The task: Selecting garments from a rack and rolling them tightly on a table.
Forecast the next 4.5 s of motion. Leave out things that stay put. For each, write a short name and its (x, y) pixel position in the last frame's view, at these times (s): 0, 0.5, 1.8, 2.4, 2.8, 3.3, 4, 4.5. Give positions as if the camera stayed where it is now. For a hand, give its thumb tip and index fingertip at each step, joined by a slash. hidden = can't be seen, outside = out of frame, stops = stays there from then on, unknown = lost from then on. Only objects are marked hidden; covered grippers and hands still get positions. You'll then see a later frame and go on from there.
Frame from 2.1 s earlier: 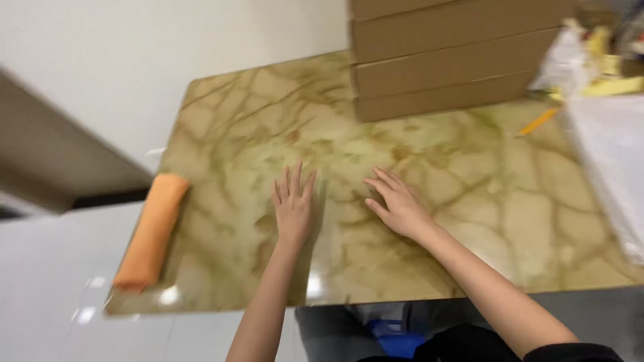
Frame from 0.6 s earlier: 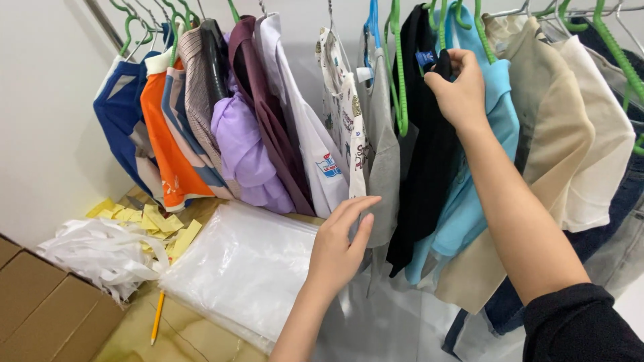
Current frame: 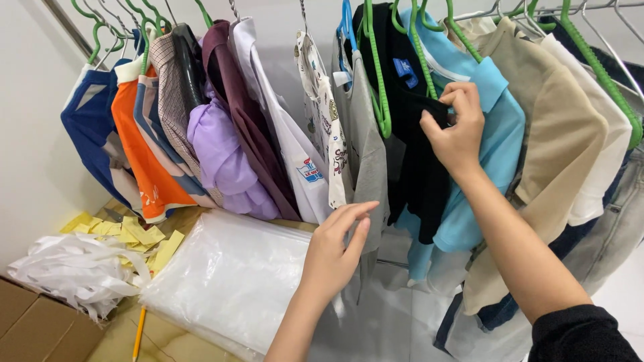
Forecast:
black T-shirt with gray print: (418, 151) (428, 185) (432, 176) (432, 231) (423, 305) (402, 298) (413, 260) (429, 273)
left hand: (365, 221)/(378, 203) (376, 222)/(391, 205) (372, 227)/(390, 216) (377, 235)/(394, 226) (438, 260)/(430, 237) (390, 250)/(395, 240) (396, 301)/(381, 258) (411, 321)/(399, 299)
right hand: (427, 109)/(442, 107) (477, 84)/(482, 111) (467, 121)/(462, 142) (459, 175)/(443, 160) (429, 249)/(412, 236) (449, 227)/(439, 220) (425, 203)/(421, 209) (445, 192)/(438, 202)

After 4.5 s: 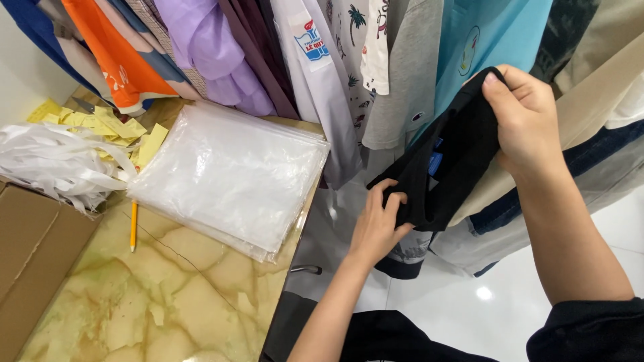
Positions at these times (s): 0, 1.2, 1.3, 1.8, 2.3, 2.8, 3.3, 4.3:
black T-shirt with gray print: (441, 176) (437, 206) (438, 209) (423, 204) (410, 205) (419, 217) (413, 216) (434, 205)
left hand: (410, 223)/(401, 202) (363, 150)/(360, 156) (369, 163)/(359, 167) (378, 139)/(382, 151) (412, 163)/(415, 156) (420, 167)/(420, 154) (415, 167)/(416, 151) (380, 187)/(386, 172)
right hand: (484, 77)/(472, 91) (528, 171)/(525, 166) (538, 165)/(532, 173) (498, 144)/(496, 148) (426, 171)/(429, 170) (430, 166)/(446, 144) (424, 157)/(446, 147) (428, 147)/(450, 130)

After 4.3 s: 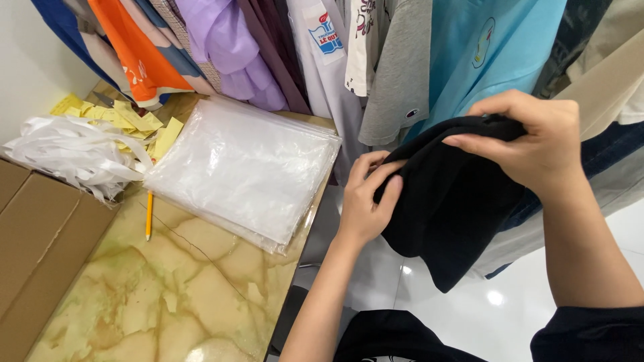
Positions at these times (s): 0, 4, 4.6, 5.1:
black T-shirt with gray print: (453, 196) outside outside outside
left hand: (397, 178)/(403, 163) outside outside outside
right hand: (448, 137)/(472, 119) outside outside outside

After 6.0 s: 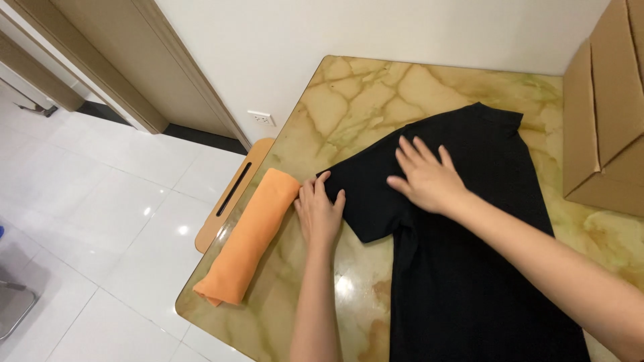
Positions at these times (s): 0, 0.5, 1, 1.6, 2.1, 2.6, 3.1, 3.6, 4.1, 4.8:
black T-shirt with gray print: (468, 236) (465, 263) (473, 301) (474, 262) (460, 248) (469, 247) (477, 263) (474, 266) (468, 267) (465, 298)
left hand: (341, 192)/(327, 175) (347, 203)/(326, 166) (472, 218)/(465, 209) (423, 176)/(427, 165) (431, 169)/(428, 162) (442, 163)/(428, 151) (432, 151)/(429, 156) (407, 151)/(394, 147) (405, 160)/(408, 144) (405, 191)/(405, 181)
right hand: (391, 180)/(398, 154) (422, 252)/(414, 226) (521, 198)/(513, 179) (513, 178)/(510, 161) (482, 136)/(498, 126) (449, 122)/(462, 110) (466, 166)/(467, 154) (470, 190)/(469, 179) (494, 170)/(493, 153) (516, 205)/(511, 198)

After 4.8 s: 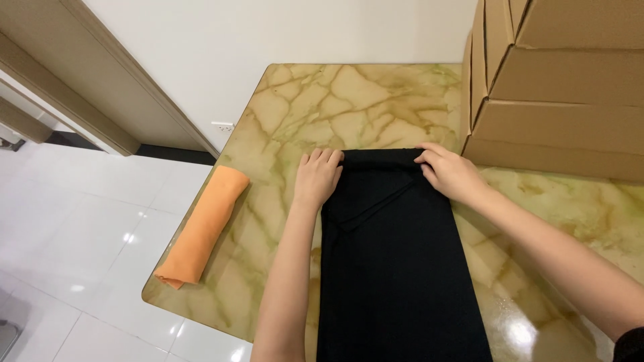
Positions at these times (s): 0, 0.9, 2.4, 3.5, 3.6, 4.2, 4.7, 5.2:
black T-shirt with gray print: (394, 251) (397, 271) (380, 275) (374, 294) (374, 293) (374, 295) (377, 297) (437, 246)
left hand: (339, 170)/(338, 161) (332, 184)/(338, 171) (332, 197)/(329, 182) (320, 221)/(316, 219) (318, 226)/(309, 226) (324, 215)/(311, 200) (343, 224)/(336, 215) (361, 205)/(345, 183)
right hand: (423, 168)/(420, 163) (429, 180)/(428, 165) (422, 195)/(425, 189) (421, 234)/(422, 229) (419, 223)/(419, 219) (391, 235)/(400, 212) (419, 246)/(415, 216) (424, 170)/(424, 127)

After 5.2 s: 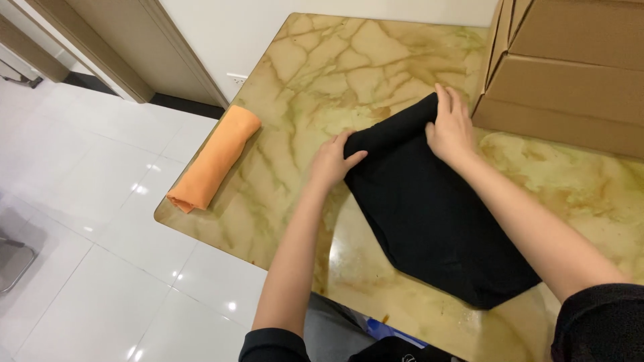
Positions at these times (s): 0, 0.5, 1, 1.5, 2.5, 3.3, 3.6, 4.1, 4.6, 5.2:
black T-shirt with gray print: (433, 201) (423, 196) (410, 212) (400, 231) (394, 224) (404, 211) (405, 220) (398, 234) (401, 219) (396, 210)
left hand: (365, 154)/(352, 132) (351, 138)/(342, 120) (340, 161)/(341, 138) (334, 189)/(335, 174) (379, 161)/(368, 141) (362, 174)/(358, 150) (358, 177)/(360, 168) (363, 188)/(356, 161) (357, 205)/(353, 172) (351, 198)/(351, 182)
right hand: (432, 127)/(438, 84) (375, 253)/(361, 219) (405, 130)/(406, 105) (408, 163)/(414, 147) (382, 203)/(383, 175) (432, 201)/(437, 174) (403, 153)/(405, 117) (414, 197)/(413, 178) (426, 200)/(427, 147) (405, 192)/(416, 163)

